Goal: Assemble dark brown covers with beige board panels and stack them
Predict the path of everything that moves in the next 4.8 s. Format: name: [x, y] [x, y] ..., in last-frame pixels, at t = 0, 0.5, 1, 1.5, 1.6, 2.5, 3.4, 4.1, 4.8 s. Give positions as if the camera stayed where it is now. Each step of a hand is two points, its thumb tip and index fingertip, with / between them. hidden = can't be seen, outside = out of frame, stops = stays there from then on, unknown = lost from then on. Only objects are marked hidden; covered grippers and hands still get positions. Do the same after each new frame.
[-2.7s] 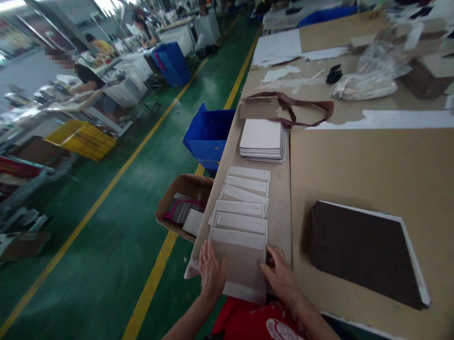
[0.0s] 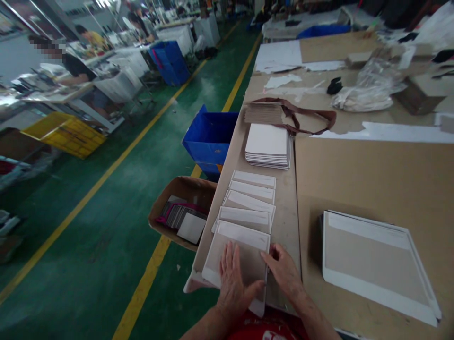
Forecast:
brown and beige board panel: [238, 263] [196, 262] [336, 257] [366, 258] [366, 257] [366, 257] hidden hidden hidden
brown and beige board panel: [245, 219] [245, 219] [245, 219] [245, 219] [245, 219] [255, 239] [376, 259] [378, 263] [378, 263]
brown and beige board panel: [250, 203] [250, 203] [250, 203] [250, 203] [250, 203] [250, 203] [250, 203] [245, 223] [244, 202]
left hand: [257, 279]/[237, 246] [197, 291]/[198, 266] [306, 249]/[297, 232] [317, 244]/[309, 224] [286, 239]/[280, 221] [229, 241]/[222, 230] [350, 271]/[319, 232] [233, 229]/[225, 215] [237, 242]/[234, 222]
right hand: [264, 252]/[268, 257] [243, 257]/[241, 241] [383, 261]/[373, 251] [406, 260]/[421, 254] [379, 256]/[389, 245] [283, 237]/[279, 237] [397, 259]/[419, 251] [270, 217]/[273, 214] [259, 236]/[261, 221]

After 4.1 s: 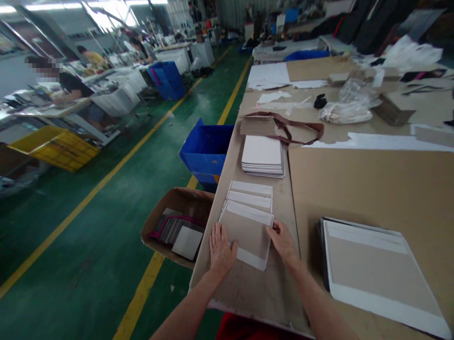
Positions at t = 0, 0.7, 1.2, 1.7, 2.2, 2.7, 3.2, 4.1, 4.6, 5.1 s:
brown and beige board panel: [244, 234] [242, 212] [373, 267] [375, 269] [377, 273] [377, 273] [377, 273] hidden hidden hidden
brown and beige board panel: [250, 201] [250, 201] [250, 201] [250, 201] [250, 215] [247, 216] [335, 247] [385, 273] stops
brown and beige board panel: [251, 189] [251, 189] [251, 189] [251, 189] [251, 189] [251, 189] [251, 189] [249, 203] [247, 198] [299, 211]
left hand: [232, 241]/[224, 226] [237, 254]/[234, 233] [340, 267]/[331, 247] [328, 262]/[318, 240] [233, 226]/[223, 213] [232, 228]/[224, 215] [288, 244]/[282, 232] [240, 217]/[234, 205] [252, 226]/[239, 205] [286, 230]/[284, 217]
right hand: [269, 227]/[272, 224] [259, 246]/[260, 230] [433, 276]/[428, 263] [417, 272]/[426, 265] [268, 231]/[270, 223] [265, 218]/[268, 217] [376, 254]/[373, 245] [271, 222]/[274, 212] [265, 201]/[264, 207] [378, 263]/[404, 252]

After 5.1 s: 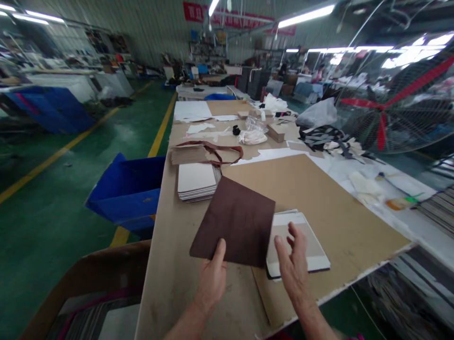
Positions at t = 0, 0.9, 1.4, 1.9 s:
brown and beige board panel: [236, 223] [307, 239] hidden hidden
stack of dark brown covered panels: [302, 246] [302, 246] [292, 241] [293, 240]
left hand: [224, 247]/[223, 235] [289, 264]/[299, 285] [278, 233]/[265, 230] [279, 229]/[268, 228]
right hand: [279, 240]/[290, 225] [312, 221]/[309, 212] [306, 218]/[302, 215] [303, 213]/[296, 215]

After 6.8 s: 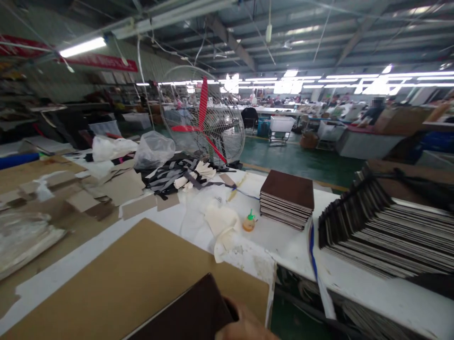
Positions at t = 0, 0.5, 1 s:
stack of dark brown covered panels: [188, 315] [275, 237] [295, 179]
right hand: outside/[209, 306] [306, 222]/[293, 214] [317, 175]/[312, 177]

